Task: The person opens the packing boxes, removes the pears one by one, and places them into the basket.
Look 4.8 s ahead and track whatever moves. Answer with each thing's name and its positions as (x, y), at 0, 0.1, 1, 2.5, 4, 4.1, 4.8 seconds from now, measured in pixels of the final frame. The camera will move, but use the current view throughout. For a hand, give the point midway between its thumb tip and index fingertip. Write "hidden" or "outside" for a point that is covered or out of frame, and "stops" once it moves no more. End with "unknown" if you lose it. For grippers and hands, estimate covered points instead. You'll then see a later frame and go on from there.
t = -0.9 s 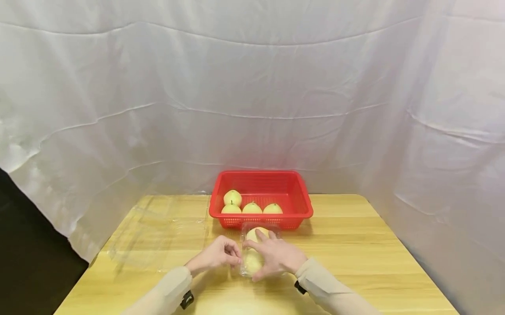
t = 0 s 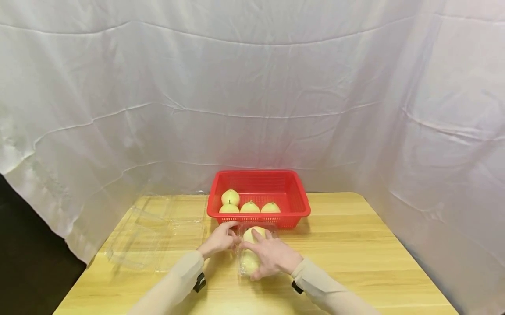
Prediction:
clear plastic clamshell box: (258, 250) (258, 250) (258, 251) (254, 251) (271, 253) stops
left hand: (242, 232) (242, 232) (244, 229) (238, 242) stops
right hand: (245, 263) (245, 263) (246, 263) (245, 260) (313, 244) (315, 245) (319, 254)

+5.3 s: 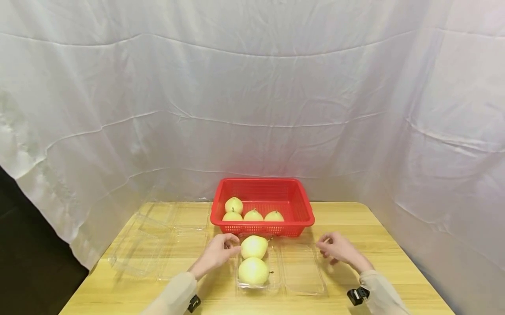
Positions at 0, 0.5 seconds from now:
left hand: (243, 246) (259, 267)
right hand: (318, 245) (302, 223)

